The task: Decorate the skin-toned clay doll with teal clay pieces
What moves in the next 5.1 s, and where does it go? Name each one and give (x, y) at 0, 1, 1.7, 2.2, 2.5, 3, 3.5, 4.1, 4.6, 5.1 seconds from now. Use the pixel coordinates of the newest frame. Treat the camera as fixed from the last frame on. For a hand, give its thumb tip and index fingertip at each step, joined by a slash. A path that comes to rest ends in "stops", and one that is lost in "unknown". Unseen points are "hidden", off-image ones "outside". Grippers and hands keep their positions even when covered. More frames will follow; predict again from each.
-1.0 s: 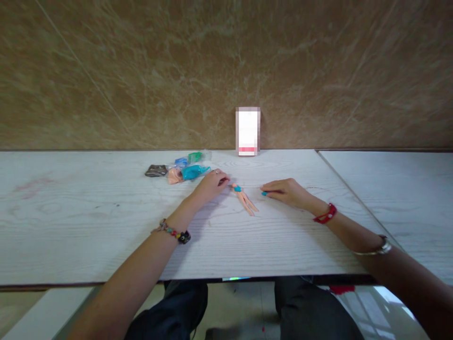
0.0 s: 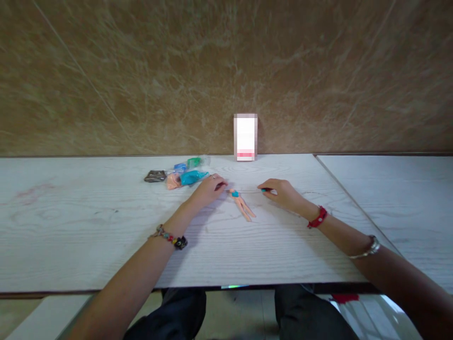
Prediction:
right hand: (264, 193)/(256, 191) (259, 192)/(255, 192) (262, 205)/(252, 189) (264, 202)/(255, 192) (265, 198)/(256, 193) (266, 190)/(257, 192) (266, 196)/(258, 187) (266, 190)/(268, 196) (269, 197)/(262, 194) (268, 191)/(262, 187)

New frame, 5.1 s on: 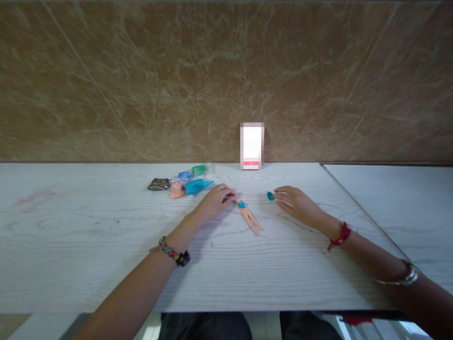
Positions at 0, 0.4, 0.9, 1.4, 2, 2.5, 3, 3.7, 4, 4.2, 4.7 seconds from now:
right hand: (276, 202)/(269, 197) (270, 206)/(261, 193) (254, 139)/(256, 126) (261, 150)/(258, 137) (260, 155)/(255, 142) (261, 161)/(257, 149) (261, 164)/(257, 151) (261, 173)/(253, 164) (260, 177)/(256, 173) (263, 194)/(255, 188) (270, 194)/(260, 192)

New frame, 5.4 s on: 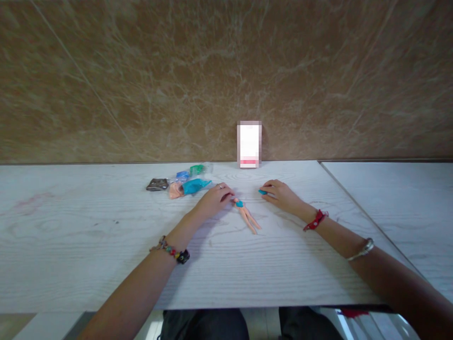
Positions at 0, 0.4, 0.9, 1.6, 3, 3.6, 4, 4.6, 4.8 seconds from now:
small teal clay piece: (263, 193) (266, 188) (268, 194) (269, 191) (256, 203) (251, 210) (250, 210) (250, 204) (251, 205)
left hand: (231, 195)/(235, 197) (231, 194)/(235, 197) (231, 194)/(235, 197) (230, 193)/(233, 195) (240, 197)/(243, 196) (238, 199)/(241, 201) (239, 199)/(241, 200) (244, 200)/(246, 200) (249, 205)/(250, 204)
right hand: (262, 195)/(258, 190) (267, 185)/(261, 184) (268, 197)/(266, 196) (270, 188)/(266, 190) (256, 204)/(254, 204) (251, 214)/(254, 214) (250, 213)/(251, 213) (251, 207)/(252, 208) (253, 208)/(253, 208)

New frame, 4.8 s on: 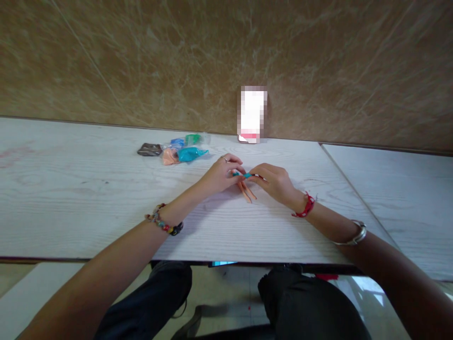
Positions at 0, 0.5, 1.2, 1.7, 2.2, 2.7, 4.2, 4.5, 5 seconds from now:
small teal clay piece: (247, 176) (251, 173) (257, 178) (260, 179) (258, 176) (255, 175) (253, 173) (260, 167) (257, 174)
left hand: (244, 177)/(245, 176) (244, 174)/(245, 173) (223, 154)/(225, 158) (227, 158)/(229, 161) (224, 154)/(226, 158) (221, 155)/(223, 159) (224, 163)/(224, 168) (224, 160)/(226, 164) (224, 151)/(227, 154)
right hand: (249, 178)/(248, 179) (249, 175)/(247, 175) (258, 178)/(254, 179) (260, 179)/(254, 178) (258, 177)/(253, 178) (256, 174)/(249, 173) (256, 174)/(250, 175) (259, 171)/(254, 168) (257, 175)/(252, 176)

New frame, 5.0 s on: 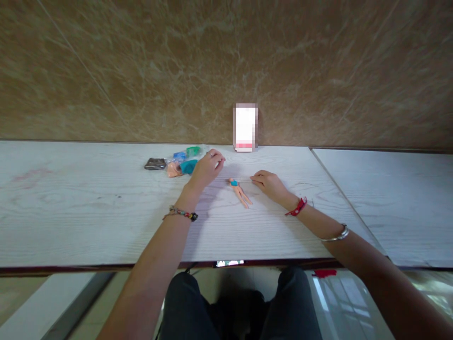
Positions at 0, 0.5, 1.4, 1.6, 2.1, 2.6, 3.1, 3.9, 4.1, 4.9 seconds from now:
small teal clay piece: (253, 180) (253, 183) (254, 187) (254, 188) (252, 186) (255, 186) (254, 178) (266, 166) (260, 171) (276, 158)
left hand: (223, 162)/(225, 164) (227, 167)/(229, 170) (228, 168)/(229, 172) (228, 168)/(228, 172) (228, 169)/(229, 172) (238, 173)/(238, 173) (256, 181)/(257, 181) (222, 157)/(224, 159) (249, 167)/(251, 168) (227, 158)/(228, 161)
right hand: (254, 181)/(248, 182) (254, 184)/(248, 183) (254, 190)/(250, 187) (256, 194)/(248, 188) (257, 196)/(248, 186) (256, 188)/(252, 186) (257, 181)/(252, 181) (265, 168)/(265, 165) (258, 172)/(258, 170) (278, 158)/(278, 159)

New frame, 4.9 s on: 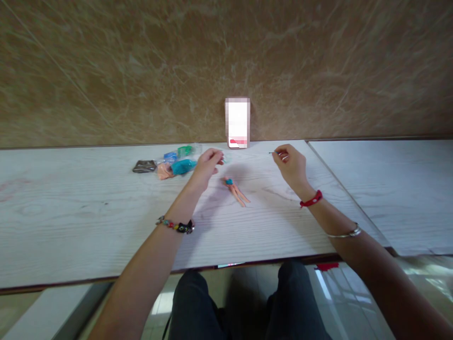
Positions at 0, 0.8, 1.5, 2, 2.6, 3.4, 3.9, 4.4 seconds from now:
small teal clay piece: (272, 153) (253, 184) (253, 183) (253, 186) (253, 189) (251, 184) stops
thin teal clay strand with a lump at its end: (224, 159) (215, 173) stops
left hand: (220, 156)/(222, 159) (208, 158)/(215, 155) (218, 165)/(223, 164) (216, 165)/(220, 164) stops
right hand: (273, 153)/(274, 153) (252, 184)/(247, 185) (251, 185)/(247, 185) (252, 184)/(249, 187) (256, 204)/(247, 185) (250, 181)/(243, 181) (251, 178)/(245, 179) (253, 183)/(248, 187)

